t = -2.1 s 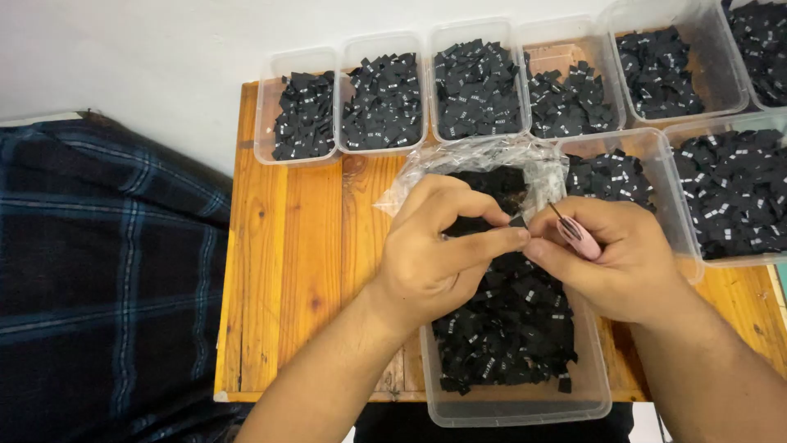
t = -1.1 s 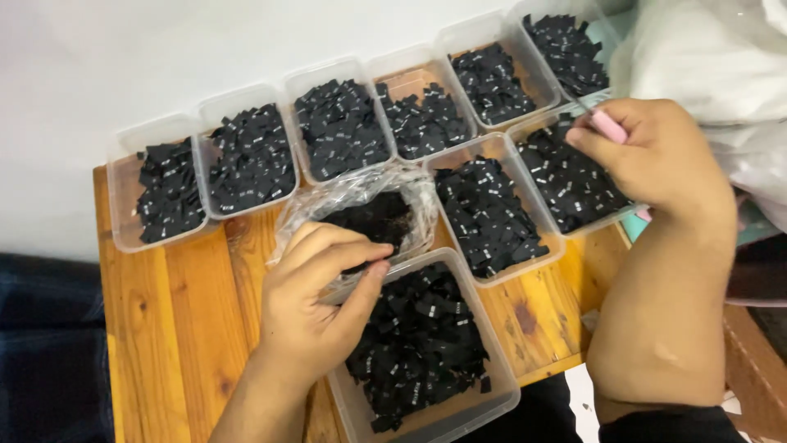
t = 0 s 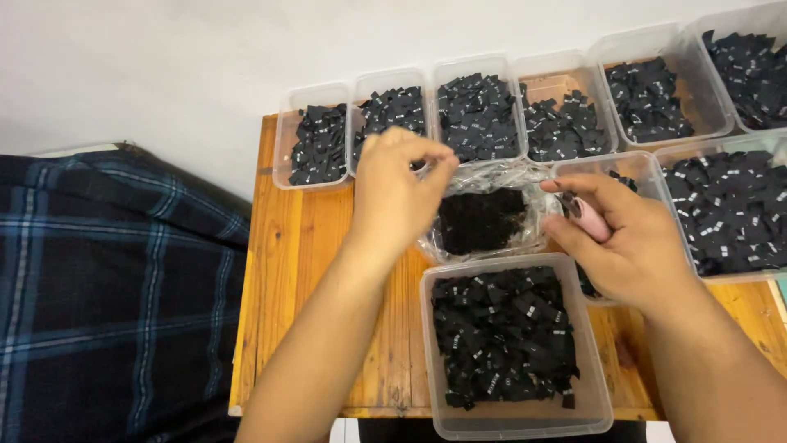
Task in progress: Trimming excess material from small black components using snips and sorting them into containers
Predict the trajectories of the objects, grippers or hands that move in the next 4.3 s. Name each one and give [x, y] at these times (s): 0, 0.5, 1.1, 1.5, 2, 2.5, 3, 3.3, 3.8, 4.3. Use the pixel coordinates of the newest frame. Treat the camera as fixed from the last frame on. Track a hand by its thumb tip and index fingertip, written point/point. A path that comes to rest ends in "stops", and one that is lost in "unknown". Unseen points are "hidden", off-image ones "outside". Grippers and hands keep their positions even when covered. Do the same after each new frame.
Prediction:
pink-handled thread snips: [585, 217] [589, 213] [593, 211] [605, 213] [594, 222] [570, 264] [562, 264] [561, 264] [543, 249] [530, 261]
small black fabric size label: hidden hidden hidden hidden [488, 296] [518, 276] [511, 260] [501, 253] [477, 240] [477, 236]
left hand: [457, 157]/[455, 156] [457, 147]/[464, 132] [435, 306]/[443, 309] [445, 300]/[450, 305] [486, 295]/[491, 297] [516, 280]/[509, 272] [515, 267]/[506, 231] [495, 255]/[489, 225] [477, 248]/[475, 241] [471, 246]/[470, 234]
right hand: [551, 220]/[551, 186] [565, 213]/[558, 190] [577, 204]/[560, 206] [586, 209]/[563, 206] [574, 227]/[545, 221] [536, 280]/[528, 276] [520, 275]/[534, 286] [518, 277]/[532, 287] [554, 249]/[504, 225] [513, 267]/[504, 233]

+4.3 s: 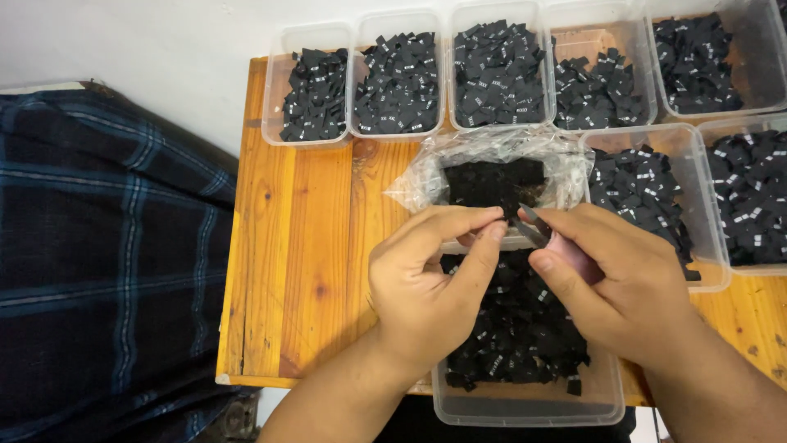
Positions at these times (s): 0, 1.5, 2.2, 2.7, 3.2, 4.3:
small black fabric size label: [507, 218] [511, 219] [507, 230] [516, 237] stops
left hand: [497, 229]/[497, 215] [497, 229]/[499, 217] [501, 238]/[504, 224] [510, 247]/[513, 230] [511, 251]/[515, 236] [512, 252]/[515, 241]
right hand: [539, 253]/[530, 213] [552, 248]/[530, 225] [543, 255]/[524, 220] [542, 259]/[526, 228] stops

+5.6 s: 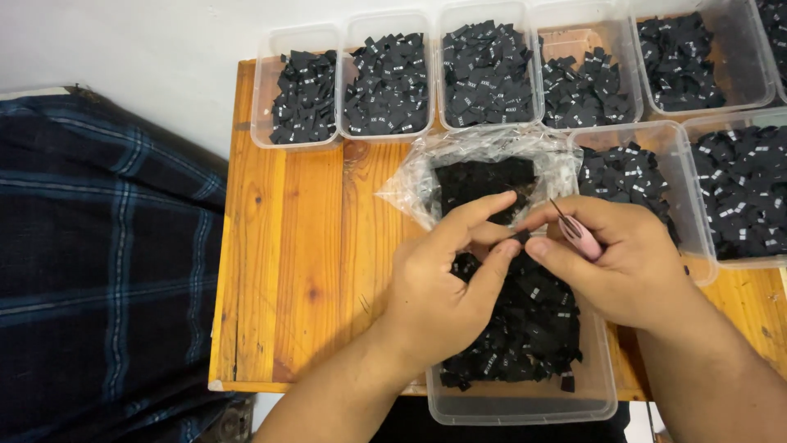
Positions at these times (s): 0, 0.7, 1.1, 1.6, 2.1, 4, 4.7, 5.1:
pink-handled thread snips: [578, 235] [581, 228] [582, 231] [545, 243] [541, 248] hidden [538, 252] [540, 255]
small black fabric size label: [520, 237] [502, 222] [478, 209] [482, 215] [480, 221] [493, 222] [485, 233] [488, 238]
left hand: [512, 245]/[511, 196] [498, 233]/[504, 210] [481, 221]/[481, 199] [481, 223]/[481, 214] [481, 226]/[482, 223] [485, 226]/[485, 221] [474, 235]/[479, 228] [476, 239]/[482, 233]
right hand: [533, 244]/[526, 228] [540, 220]/[536, 221] [562, 242]/[544, 205] [535, 248]/[526, 224] [530, 253]/[520, 229] unknown

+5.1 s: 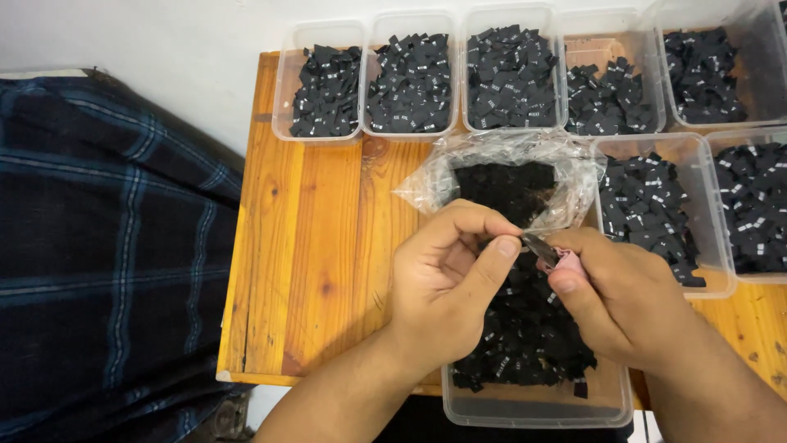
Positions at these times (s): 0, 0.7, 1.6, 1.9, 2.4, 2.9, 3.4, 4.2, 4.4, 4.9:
pink-handled thread snips: [561, 260] [560, 259] [564, 254] [580, 241] [589, 225] [591, 208] [601, 209] [613, 234] [595, 254] [604, 243]
small black fabric size label: [521, 239] [522, 238] [523, 235] [518, 224] [490, 237] hidden hidden hidden hidden hidden
left hand: [508, 239]/[515, 233] [513, 240]/[516, 236] [513, 239]/[517, 233] [511, 229]/[518, 215] [523, 242]/[520, 209] [493, 216]/[504, 199] [496, 272]/[494, 278] [522, 259]/[525, 256] [525, 268]/[523, 268] [547, 283]/[543, 246]
right hand: [562, 274]/[545, 244] [559, 272]/[545, 242] [567, 262]/[551, 247] [575, 248]/[567, 222] [571, 238]/[583, 185] [575, 218]/[563, 180] [583, 214]/[633, 132] [565, 242]/[566, 202] [550, 265]/[548, 249] [560, 244]/[562, 250]

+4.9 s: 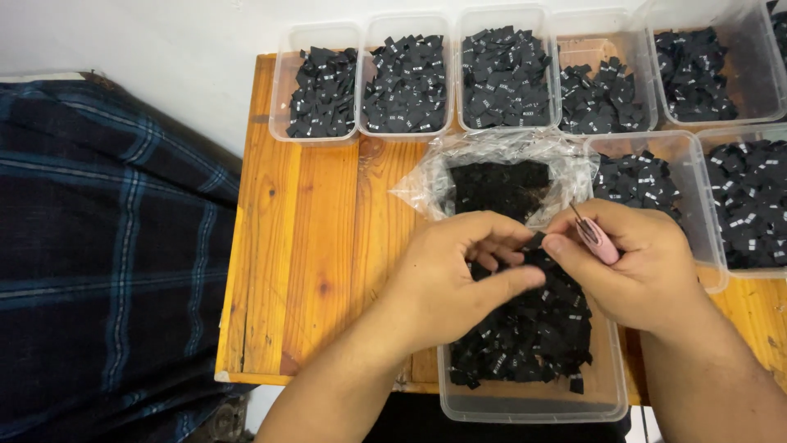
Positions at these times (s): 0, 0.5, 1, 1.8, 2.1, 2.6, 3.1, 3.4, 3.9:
pink-handled thread snips: [595, 239] [592, 242] [598, 242] [590, 228] [573, 232] [569, 242] [566, 246] [562, 250] [561, 250]
small black fabric size label: [536, 240] [538, 243] [537, 242] [523, 225] [517, 226] [517, 230] [521, 237] stops
left hand: [539, 278]/[535, 242] [532, 255]/[532, 239] [532, 251]/[535, 233] [516, 234]/[519, 224] [508, 234]/[511, 224] [511, 235]/[512, 229] [516, 240]/[522, 233] stops
right hand: [552, 240]/[554, 246] [547, 247]/[546, 238] [551, 244]/[550, 240] [570, 240]/[559, 204] [557, 239]/[549, 207] [552, 250]/[543, 216] [550, 251]/[538, 223] [544, 252]/[533, 227] [543, 254]/[530, 228]

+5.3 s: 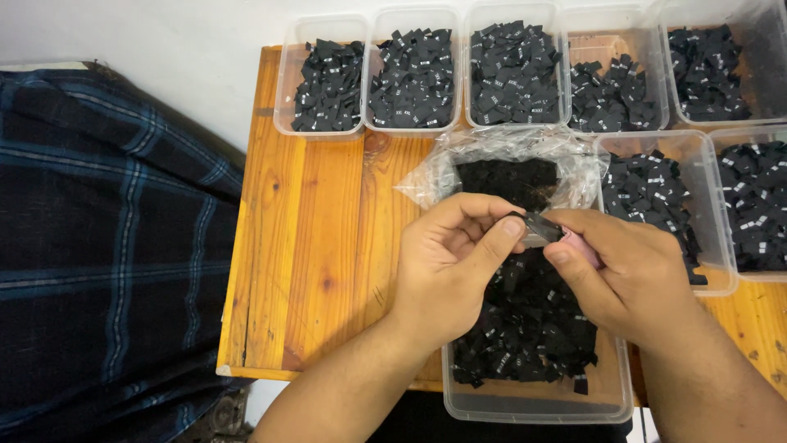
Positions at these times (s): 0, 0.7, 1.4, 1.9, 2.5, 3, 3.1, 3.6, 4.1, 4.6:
pink-handled thread snips: [571, 242] [571, 243] [583, 223] [627, 203] [635, 203] [635, 205] [646, 219] [604, 232] [571, 239] [562, 242]
small black fabric size label: [518, 218] [518, 219] [504, 203] [493, 222] [498, 189] hidden hidden hidden hidden hidden
left hand: [518, 225]/[520, 217] [518, 226]/[521, 217] [500, 214]/[506, 198] [483, 210]/[508, 186] [486, 202]/[491, 171] [420, 105]/[400, 80] [444, 116]/[427, 87] [579, 258]/[580, 244] [570, 250]/[578, 231] [568, 250]/[574, 239]
right hand: [557, 246]/[548, 220] [557, 243]/[549, 223] [571, 227]/[570, 197] [602, 203]/[591, 183] [604, 203]/[620, 177] [617, 204]/[591, 208] [640, 205]/[591, 214] [632, 233]/[559, 201] [595, 241]/[604, 230] [596, 231]/[603, 236]

